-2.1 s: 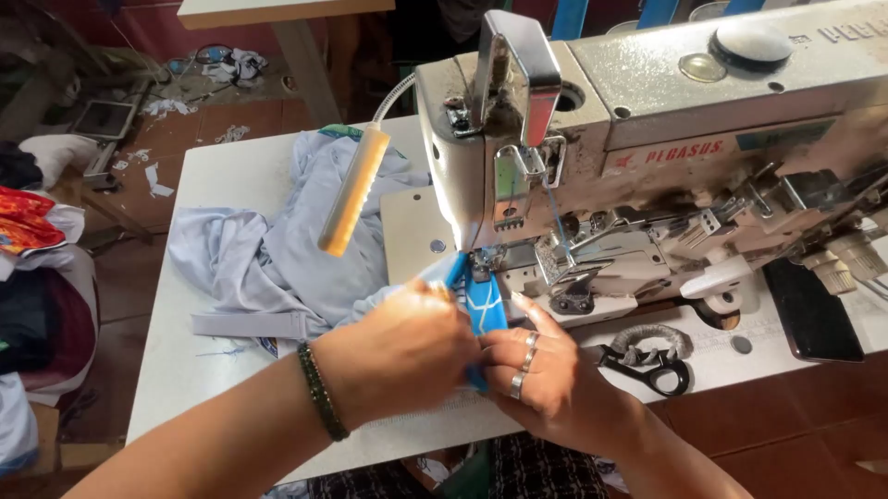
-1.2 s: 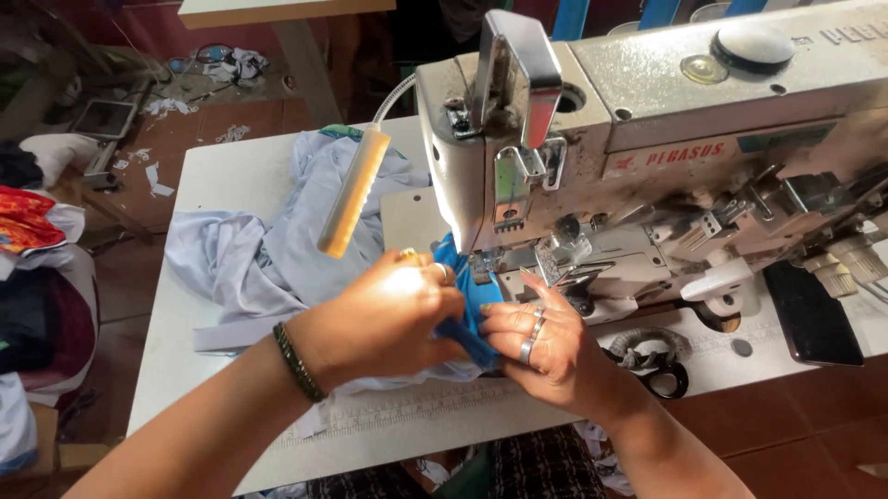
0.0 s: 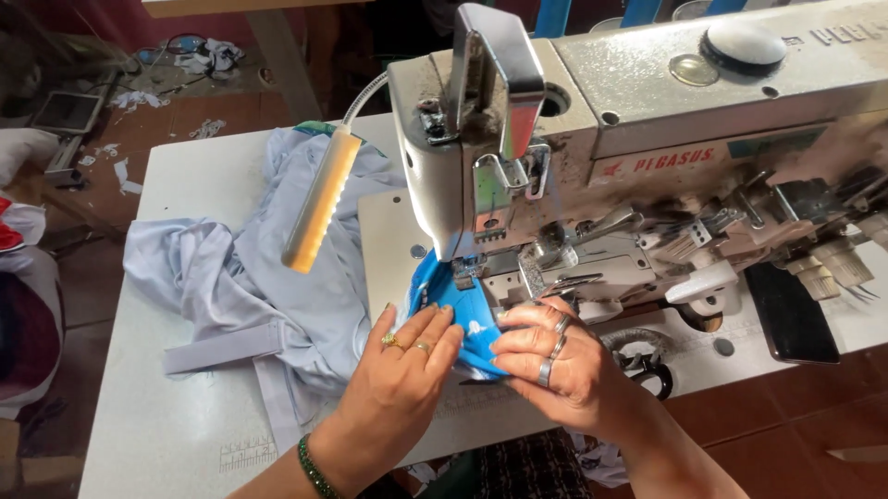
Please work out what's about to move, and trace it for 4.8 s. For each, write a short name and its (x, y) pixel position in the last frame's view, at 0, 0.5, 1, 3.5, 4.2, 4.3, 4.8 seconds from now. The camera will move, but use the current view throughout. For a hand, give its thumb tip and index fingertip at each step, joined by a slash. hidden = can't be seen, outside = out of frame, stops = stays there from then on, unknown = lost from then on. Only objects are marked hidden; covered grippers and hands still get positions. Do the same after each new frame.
white and blue jersey: (298, 305) (297, 302) (285, 289) (272, 326) (257, 269) (259, 272) (250, 319)
black tailor's scissors: (624, 367) (624, 367) (624, 367) (624, 367) (589, 367) (596, 373) (546, 406)
left hand: (437, 358)/(456, 331) (439, 337)/(453, 324) (433, 318)/(444, 300) (419, 277)/(437, 258) (348, 181)/(333, 154) (352, 223)/(309, 182) (341, 338)/(339, 311)
right hand: (500, 373)/(495, 367) (501, 345)/(488, 340) (483, 329)/(471, 315) (790, 355)/(778, 339) (658, 409)/(617, 358) (669, 428)/(621, 371) (601, 474)/(569, 412)

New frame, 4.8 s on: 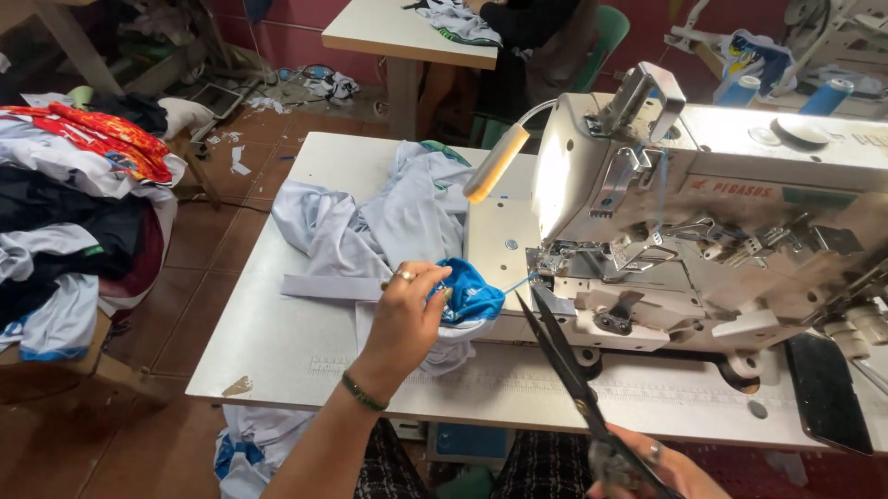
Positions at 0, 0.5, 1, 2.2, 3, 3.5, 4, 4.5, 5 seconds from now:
white and blue jersey: (386, 256) (376, 251) (387, 247) (391, 250) (386, 261) (374, 280) (371, 288) (366, 304) (364, 307)
black tailor's scissors: (586, 409) (529, 394) (581, 398) (601, 417) (545, 412) (467, 451) (484, 464) (499, 467) (483, 442)
left hand: (443, 292)/(449, 270) (442, 276)/(445, 282) (472, 291)/(470, 274) (480, 317)/(500, 305) (394, 329)/(404, 327) (358, 438)/(357, 399) (352, 439)/(355, 439) (344, 446)/(356, 443) (344, 455)/(355, 448)
right hand: (629, 473)/(602, 429) (621, 426)/(551, 406) (642, 477)/(581, 427) (692, 468)/(616, 445) (592, 488)/(560, 429) (503, 469)/(464, 453) (514, 494)/(486, 458) outside/(529, 475) outside/(510, 455)

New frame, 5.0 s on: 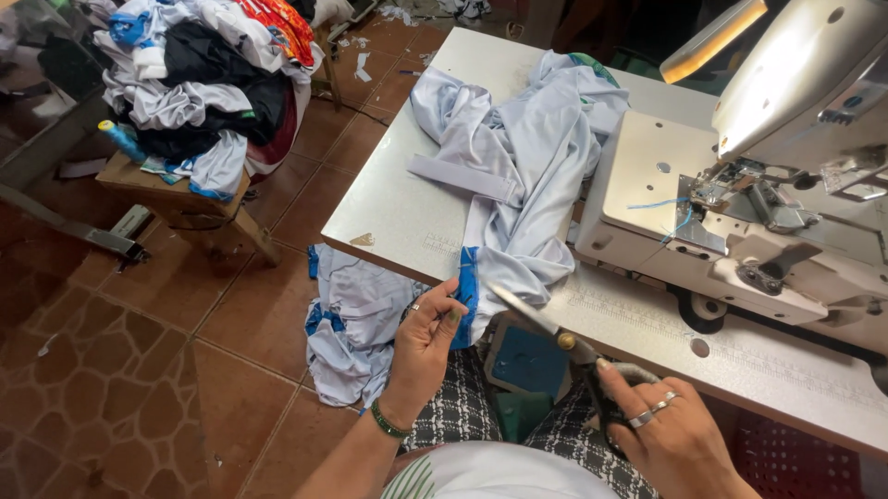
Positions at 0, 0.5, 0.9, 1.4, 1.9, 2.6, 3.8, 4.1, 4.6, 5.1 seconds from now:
black tailor's scissors: (579, 351) (571, 342) (578, 344) (582, 343) (623, 400) (614, 388) (613, 384) (605, 371) (632, 363) (594, 376)
left hand: (458, 313)/(467, 311) (470, 320)/(465, 307) (450, 307)/(454, 310) (462, 305)/(466, 314) (491, 308)/(485, 303) (499, 315)/(487, 306) (491, 305)/(479, 291) (500, 311)/(491, 297) (493, 304)/(493, 288) (494, 304)/(484, 280)
right hand: (613, 424)/(608, 366) (598, 418)/(595, 358) (609, 419)/(602, 358) (610, 418)/(602, 358) (628, 464)/(650, 403) (618, 450)/(642, 406) (625, 442)/(644, 400) (617, 421)/(638, 385) (636, 434)/(658, 381) (600, 440)/(623, 388)

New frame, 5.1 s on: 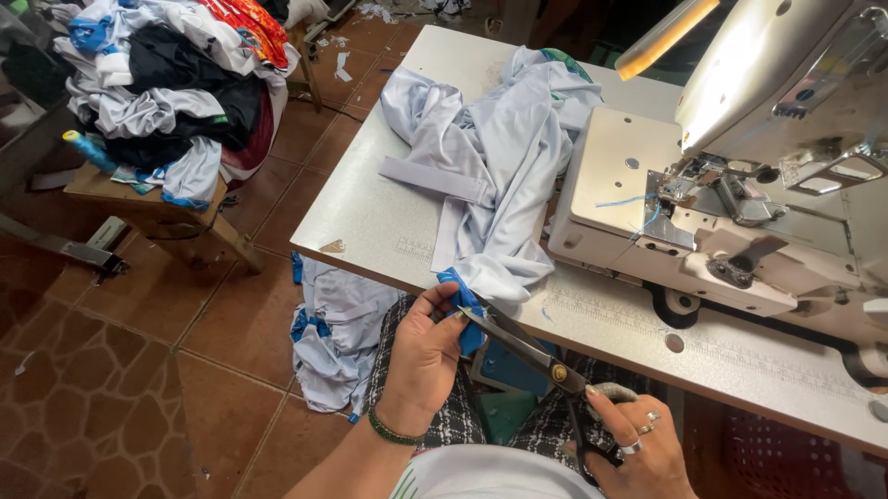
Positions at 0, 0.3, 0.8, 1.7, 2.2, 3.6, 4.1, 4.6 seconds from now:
white and blue jersey: (481, 177) (479, 177) (478, 177) (480, 178) (481, 177) (478, 194) (474, 177) (470, 205)
black tailor's scissors: (569, 380) (566, 376) (590, 386) (595, 377) (579, 380) (641, 351) (685, 330) (703, 332)
left hand: (463, 313)/(454, 287) (468, 315)/(459, 288) (458, 309)/(449, 276) (457, 312)/(449, 278) (466, 316)/(460, 279) (435, 340)/(449, 313) (482, 203)/(477, 203) (460, 348)/(471, 337)
right hand: (577, 444)/(596, 392) (574, 435)/(594, 388) (607, 439)/(619, 401) (596, 439)/(624, 393) (586, 440)/(608, 392) (666, 431)/(673, 367) (751, 395)/(716, 355) (497, 311)/(486, 275)

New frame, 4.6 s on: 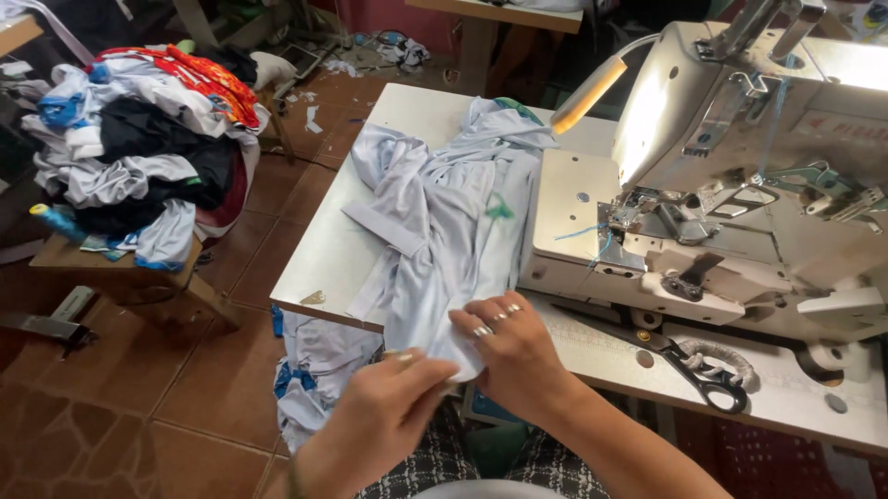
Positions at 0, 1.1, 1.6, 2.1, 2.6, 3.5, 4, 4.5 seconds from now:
white and blue jersey: (437, 249) (353, 312) (433, 234) (439, 234) (424, 268) (432, 280) (444, 245) (460, 231)
left hand: (439, 383)/(448, 372) (160, 158)/(150, 130) (594, 266)/(587, 228) (520, 314)/(526, 311) (421, 344)/(410, 369) (420, 362)/(444, 356) (570, 201)/(566, 193) (592, 195)/(584, 194)
right hand: (473, 345)/(459, 312) (660, 370)/(646, 366) (590, 343)/(584, 328) (595, 317)/(584, 304) (542, 363)/(535, 374) (561, 388)/(543, 389) (584, 311)/(584, 326) (612, 296)/(599, 313)

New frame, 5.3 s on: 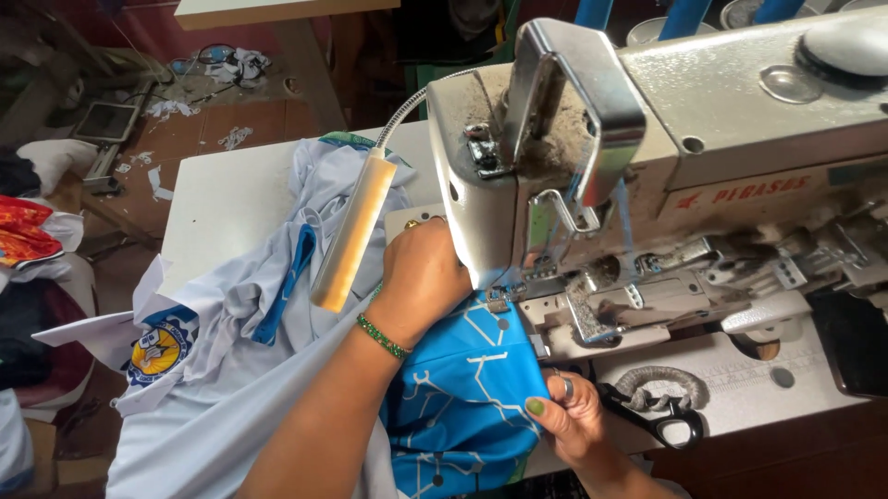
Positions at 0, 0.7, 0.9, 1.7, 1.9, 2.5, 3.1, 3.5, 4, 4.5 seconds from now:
white and blue jersey: (298, 381) (295, 452) (297, 461) outside outside (302, 484) (321, 420) (339, 405) (330, 412) (291, 464)
left hand: (476, 254)/(454, 258) outside/(474, 481) outside outside outside (462, 442)/(471, 408) (479, 339)/(467, 275) (467, 287)/(474, 244) (439, 239)/(435, 204) outside
right hand: (530, 401)/(560, 423) (509, 377)/(540, 415) (521, 381)/(525, 395) (478, 359)/(481, 336) (505, 393)/(477, 401) outside outside (538, 459)/(503, 450) (497, 395)/(476, 387) (509, 380)/(480, 383)

